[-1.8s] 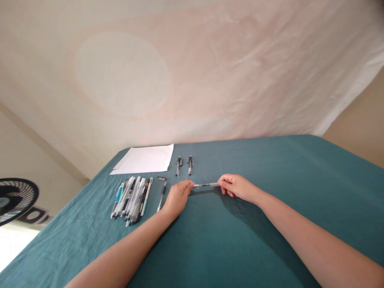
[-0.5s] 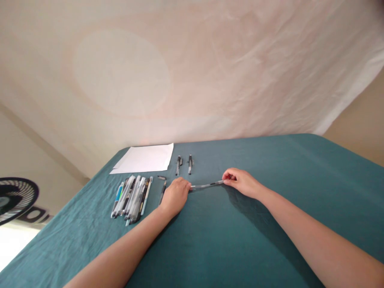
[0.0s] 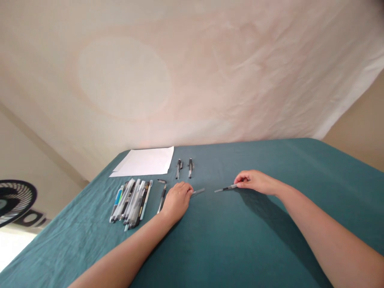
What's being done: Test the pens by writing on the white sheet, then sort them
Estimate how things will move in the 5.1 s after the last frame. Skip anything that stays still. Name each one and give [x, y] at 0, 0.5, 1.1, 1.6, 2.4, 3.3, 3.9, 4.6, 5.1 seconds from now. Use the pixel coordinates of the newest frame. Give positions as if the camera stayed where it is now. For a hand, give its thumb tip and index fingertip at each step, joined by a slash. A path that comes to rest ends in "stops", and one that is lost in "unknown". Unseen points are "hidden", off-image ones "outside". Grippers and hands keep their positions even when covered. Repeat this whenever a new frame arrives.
clear pen barrel: [197, 192] [203, 192] [203, 192] [202, 192] [204, 182] [198, 165] stops
black pen refill: [221, 190] [207, 198] [207, 196] [204, 197] [207, 182] [201, 166] stops
black pen grip section: [232, 186] [217, 194] [224, 191] [224, 191] [223, 185] [218, 177] [210, 171] hidden hidden
clear pen cap: hidden hidden hidden hidden [225, 194] [225, 194] [225, 194] [208, 165] [202, 165]
left hand: [192, 190]/[193, 194] [202, 200]/[202, 202] [199, 200]/[200, 200] [196, 199]/[196, 199] [203, 189]/[203, 189] [207, 207]/[206, 208] [202, 208]/[203, 209] stops
right hand: [235, 186]/[234, 186] [221, 192]/[220, 193] [221, 196]/[220, 193] [220, 194]/[220, 195] [220, 186]/[219, 188] [218, 177]/[220, 181] [209, 173]/[213, 175] [209, 165]/[211, 167] [205, 164]/[205, 167]

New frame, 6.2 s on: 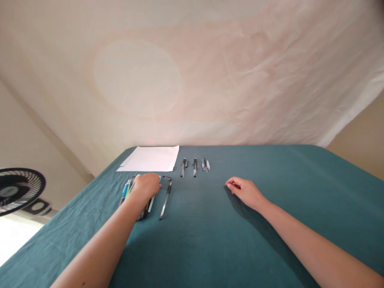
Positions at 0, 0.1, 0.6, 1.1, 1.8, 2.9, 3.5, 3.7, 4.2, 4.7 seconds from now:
white pen with pale blue end: [152, 200] [153, 200] [218, 203] [213, 203] [214, 206] [215, 202] [213, 199] [214, 197] stops
translucent pen cap with clip: hidden hidden [203, 192] [208, 202] hidden hidden hidden hidden [203, 200] [203, 200]
left hand: [160, 185]/[156, 184] [159, 184]/[155, 185] [214, 198]/[211, 198] [213, 204]/[213, 202] [212, 205]/[209, 212] [211, 202]/[211, 205] [207, 195]/[205, 204] [207, 196]/[207, 200] [205, 195]/[206, 198] [205, 195]/[206, 196]
right hand: [230, 186]/[227, 187] [230, 186]/[227, 187] [223, 192]/[218, 190] [219, 206]/[219, 209] [216, 208]/[217, 213] [219, 203]/[219, 215] [219, 202]/[220, 205] [221, 199]/[223, 205] [223, 197]/[224, 202] [224, 196]/[222, 200]

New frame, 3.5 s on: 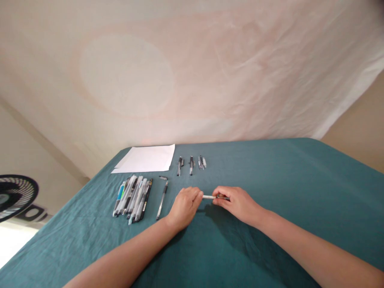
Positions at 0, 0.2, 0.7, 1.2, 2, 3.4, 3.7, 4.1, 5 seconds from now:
white pen with pale blue end: [209, 197] [210, 195] [209, 194] [210, 193] [213, 187] [221, 168] [214, 165] stops
translucent pen cap with clip: hidden hidden [198, 199] [198, 199] [198, 199] hidden hidden hidden [219, 161]
left hand: [202, 194]/[201, 202] [202, 194]/[203, 198] [201, 194]/[202, 196] [200, 193]/[202, 194] [191, 187]/[193, 190] [203, 199]/[205, 199] [201, 199]/[203, 199] [201, 196]/[203, 196] [195, 190]/[197, 189]
right hand: [214, 200]/[216, 203] [217, 196]/[219, 202] [218, 195]/[220, 199] [219, 193]/[218, 197] [225, 187]/[224, 189] [220, 168]/[219, 168] [213, 165]/[212, 164] [211, 164]/[210, 162] [217, 162]/[219, 166]

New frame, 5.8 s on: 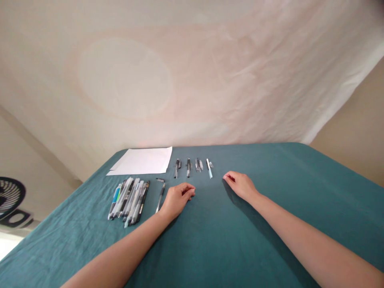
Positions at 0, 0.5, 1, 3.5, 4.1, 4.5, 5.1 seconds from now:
frosted gray pen: hidden hidden hidden [129, 204] [132, 194] [137, 187] [219, 197]
left hand: [193, 190]/[195, 191] [203, 163]/[203, 164] [206, 159]/[207, 162] outside [138, 190]/[133, 194] [142, 186]/[136, 191] [216, 197]/[213, 193]

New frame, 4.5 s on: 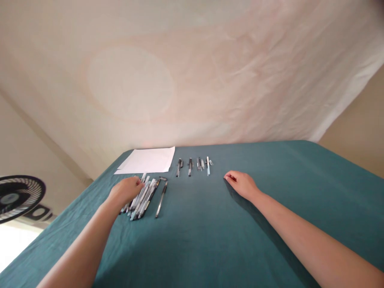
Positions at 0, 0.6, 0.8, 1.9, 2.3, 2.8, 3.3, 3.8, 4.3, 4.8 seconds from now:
frosted gray pen: [140, 184] [216, 194] [210, 191] [210, 194] [211, 191] [209, 188] [211, 192] [210, 181] stops
left hand: [145, 183]/[140, 188] [215, 195]/[212, 191] [205, 189]/[203, 186] [209, 196]/[208, 202] [206, 192]/[205, 197] [207, 192]/[209, 187] [205, 191]/[206, 191] [196, 181]/[197, 184] [197, 182]/[197, 186] [198, 183]/[199, 179]
right hand: [228, 178]/[226, 179] [224, 181]/[223, 183] [217, 197]/[214, 195] [213, 198]/[215, 202] [215, 193]/[211, 188] [214, 193]/[215, 199] [216, 193]/[216, 203] [225, 178]/[231, 189] [226, 173]/[231, 183] [223, 176]/[229, 186]

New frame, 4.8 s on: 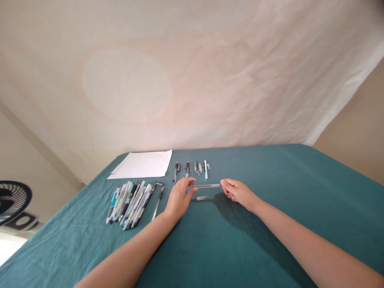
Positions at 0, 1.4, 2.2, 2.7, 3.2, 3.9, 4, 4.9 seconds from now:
frosted gray pen: [208, 186] [207, 190] [206, 192] [206, 193] [204, 190] stops
left hand: [196, 189]/[197, 185] [199, 193]/[202, 189] [199, 193]/[199, 196] [198, 193]/[199, 196] [197, 192]/[198, 196] [197, 192]/[200, 191] stops
right hand: [221, 182]/[227, 192] [218, 189]/[220, 196] [216, 193]/[217, 197] [217, 193]/[217, 196] [217, 194]/[216, 194] [221, 185]/[218, 186] [218, 189]/[216, 190] [221, 201]/[223, 206]

